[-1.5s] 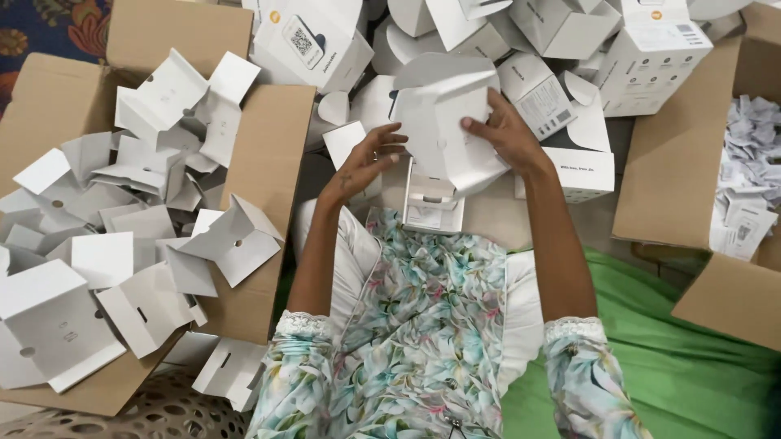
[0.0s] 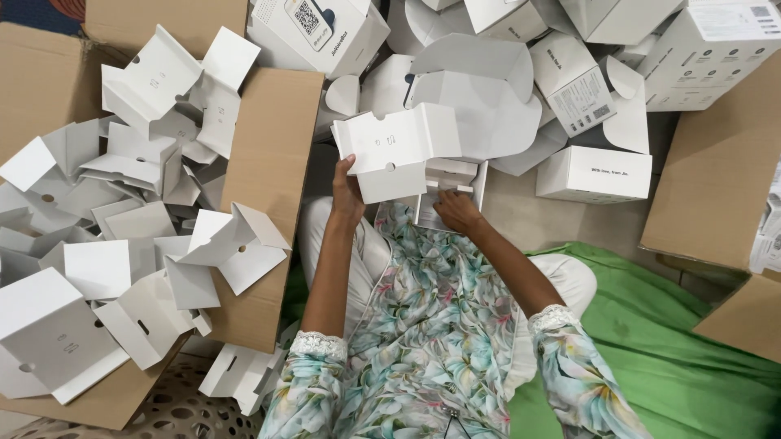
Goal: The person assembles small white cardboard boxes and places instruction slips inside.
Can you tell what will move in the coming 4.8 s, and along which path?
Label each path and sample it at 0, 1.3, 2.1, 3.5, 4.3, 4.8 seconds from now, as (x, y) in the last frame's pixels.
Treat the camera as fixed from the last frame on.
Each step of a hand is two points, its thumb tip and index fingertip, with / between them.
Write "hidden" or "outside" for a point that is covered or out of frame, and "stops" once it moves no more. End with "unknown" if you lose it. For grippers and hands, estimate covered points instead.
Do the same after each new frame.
white product box with hinged lid: (449, 189) (463, 202) (460, 206) (452, 214) (451, 208) (453, 203)
white folded cardboard insert: (393, 146) (468, 194) (465, 191) (460, 197) (461, 190) (465, 179)
left hand: (350, 157)/(361, 146) (438, 187)/(430, 176) (423, 222)/(427, 154) (421, 216)/(446, 157) (423, 201)/(444, 156) (427, 192)/(448, 141)
right hand: (443, 211)/(443, 209) (497, 193)/(500, 182) (496, 187)/(497, 178) (489, 193)/(493, 181) (487, 189)/(493, 178) (467, 212)/(496, 160)

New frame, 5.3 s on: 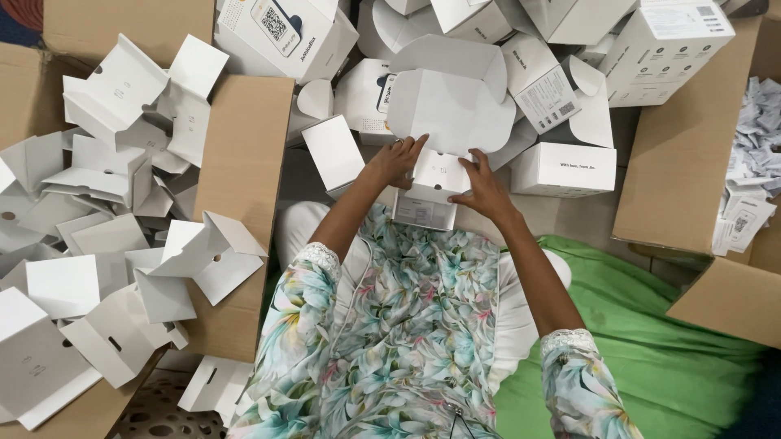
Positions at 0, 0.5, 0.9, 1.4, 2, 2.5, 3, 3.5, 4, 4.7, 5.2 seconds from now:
white folded cardboard insert: (441, 172) (435, 178) (435, 190) (428, 209) (427, 196) (425, 192) (430, 195) (430, 184) (430, 175) (436, 185) (439, 184)
left hand: (406, 188)/(423, 134) (396, 197)/(415, 145) (403, 218)/(409, 164) (400, 222)/(399, 183) (404, 209)/(394, 170) (397, 200)/(393, 165) (409, 217)/(400, 173) (401, 201)/(404, 169) (400, 199)/(401, 166) (415, 205)/(413, 192) (419, 202)/(415, 197)
right hand: (450, 205)/(461, 160) (456, 208)/(455, 167) (456, 216)/(454, 171) (451, 237)/(450, 195) (447, 227)/(451, 175) (445, 224)/(444, 170) (449, 214)/(463, 177) (442, 211)/(453, 172) (440, 197)/(448, 166) (447, 207)/(448, 198) (451, 198)/(459, 188)

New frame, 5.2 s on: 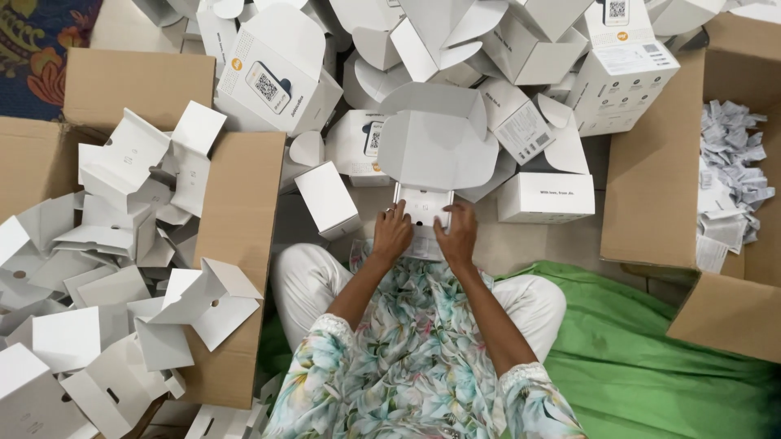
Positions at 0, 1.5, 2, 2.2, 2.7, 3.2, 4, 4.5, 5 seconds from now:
white folded cardboard insert: (423, 207) (424, 223) (424, 223) (424, 223) (424, 223) (424, 223) hidden hidden hidden
left hand: (407, 226)/(403, 222) (398, 212)/(396, 207) (397, 212)/(395, 206) (396, 209)/(396, 204) (400, 210)/(398, 201) (399, 217)/(399, 216) (386, 230)/(394, 223) (402, 219)/(387, 204) (405, 232)/(390, 221)
right hand: (436, 219)/(443, 210) (450, 215)/(452, 209) (453, 211)/(454, 209) (454, 212)/(454, 213) (451, 214)/(454, 209) (449, 217)/(457, 193) (450, 227)/(452, 205) (446, 219)/(457, 208) (450, 230)/(450, 221)

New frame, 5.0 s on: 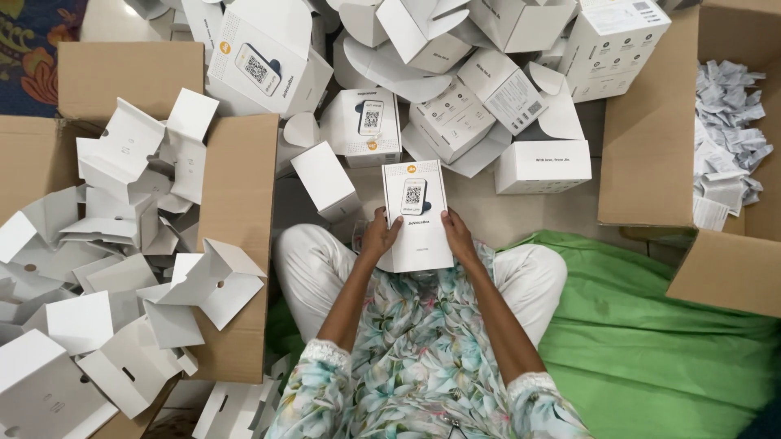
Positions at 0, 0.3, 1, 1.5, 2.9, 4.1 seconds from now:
white product box with hinged lid: (416, 215) (424, 210) (430, 170) (421, 174) (418, 172) (417, 215)
left hand: (400, 220)/(385, 210) (385, 180)/(382, 196) (417, 240)/(412, 223) (387, 179)/(346, 156) (397, 188)/(380, 161) (391, 230)/(375, 208)
right hand: (445, 215)/(445, 207) (470, 181)/(459, 187) (439, 180)/(459, 167) (448, 164)/(466, 151) (444, 172)/(456, 142) (455, 209)/(445, 219)

